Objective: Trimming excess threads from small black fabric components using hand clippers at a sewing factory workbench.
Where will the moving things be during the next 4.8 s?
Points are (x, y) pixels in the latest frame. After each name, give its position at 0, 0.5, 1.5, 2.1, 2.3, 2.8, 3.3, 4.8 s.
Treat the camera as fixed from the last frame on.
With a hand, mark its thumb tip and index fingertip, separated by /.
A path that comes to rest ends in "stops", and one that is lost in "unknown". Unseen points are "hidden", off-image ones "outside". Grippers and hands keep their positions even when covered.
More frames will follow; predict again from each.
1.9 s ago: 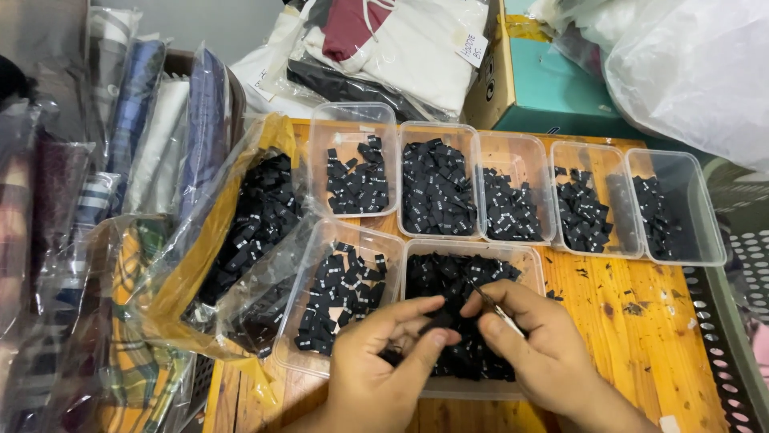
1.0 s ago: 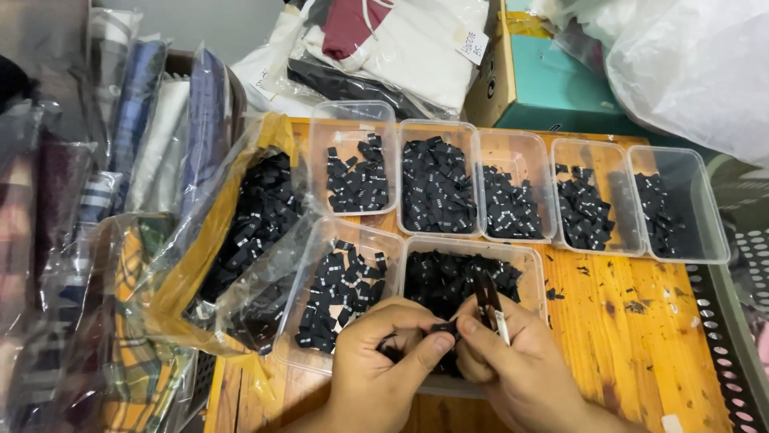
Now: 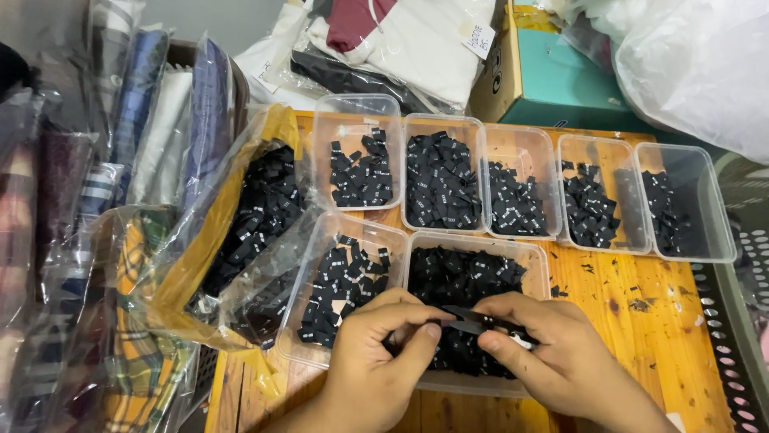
thread clippers: (490, 325) (484, 331) (478, 331) (499, 305) (501, 283) (444, 319) (528, 279) (479, 324)
handful of small black fabric labels: (399, 339) (401, 341) (399, 342) (383, 323) (373, 319) (348, 302) (367, 314) (394, 331)
left hand: (435, 325)/(456, 318) (436, 329)/(453, 333) (435, 327)/(451, 332) (412, 314)/(433, 318) (381, 308)/(392, 299) (353, 281)/(364, 284) (367, 314)/(368, 297) (433, 319)/(438, 309)
right hand: (484, 339)/(474, 317) (476, 346)/(468, 330) (475, 343)/(469, 335) (495, 317)/(486, 304) (497, 300)/(492, 285) (443, 337)/(448, 315) (470, 306)/(521, 302) (478, 336)/(462, 329)

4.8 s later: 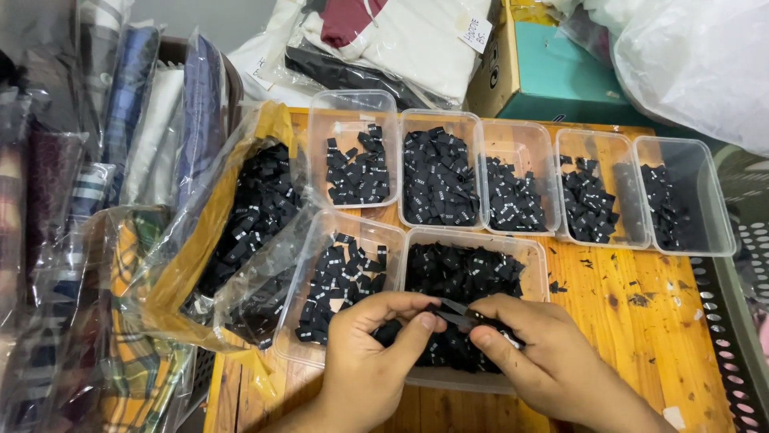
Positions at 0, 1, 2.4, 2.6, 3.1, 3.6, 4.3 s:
thread clippers: (476, 321) (472, 323) (503, 321) (494, 328) (501, 327) (493, 311) (438, 339)
handful of small black fabric labels: (390, 330) (384, 330) (385, 328) (392, 336) (399, 342) (375, 327) (367, 339)
left hand: (429, 317)/(435, 307) (424, 313)/(429, 307) (421, 318)/(426, 309) (429, 329)/(437, 323) (454, 345)/(456, 329) (421, 312)/(413, 311) (413, 322)/(392, 336)
right hand: (475, 334)/(460, 326) (469, 336)/(462, 331) (462, 337)/(460, 320) (450, 346)/(445, 307) (464, 349)/(474, 352) (502, 314)/(468, 328) (444, 357)/(432, 368)

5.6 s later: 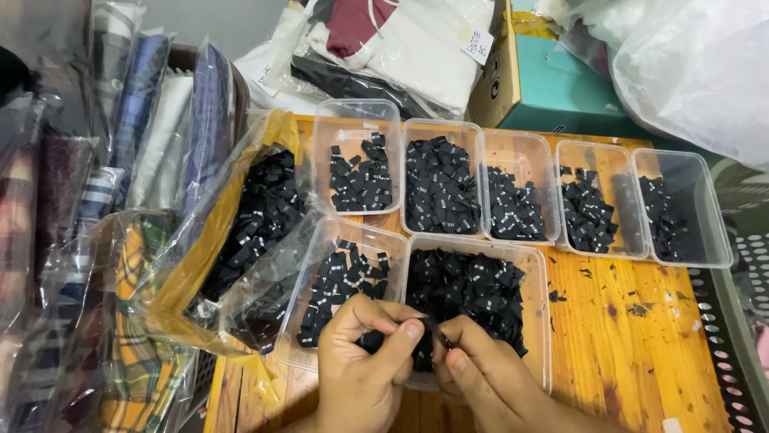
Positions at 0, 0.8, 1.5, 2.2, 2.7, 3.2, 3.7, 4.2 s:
thread clippers: (442, 339) (442, 327) (434, 337) (433, 334) (432, 332) (434, 335) (435, 334) (557, 274)
handful of small black fabric labels: (373, 340) (364, 334) (362, 340) (363, 344) (363, 343) (363, 343) (366, 345) (353, 321)
left hand: (412, 323)/(390, 336) (405, 315)/(385, 325) (402, 315)/(404, 303) (407, 320)/(407, 309) (405, 319)/(406, 308) (405, 320)/(407, 309) (410, 323)/(409, 312) (364, 316)/(375, 304)
right hand: (453, 355)/(435, 367) (456, 343)/(439, 366) (445, 353)/(433, 370) (443, 349)/(432, 366) (443, 349)/(434, 366) (444, 352)/(432, 366) (445, 349)/(436, 367) (565, 266)/(527, 288)

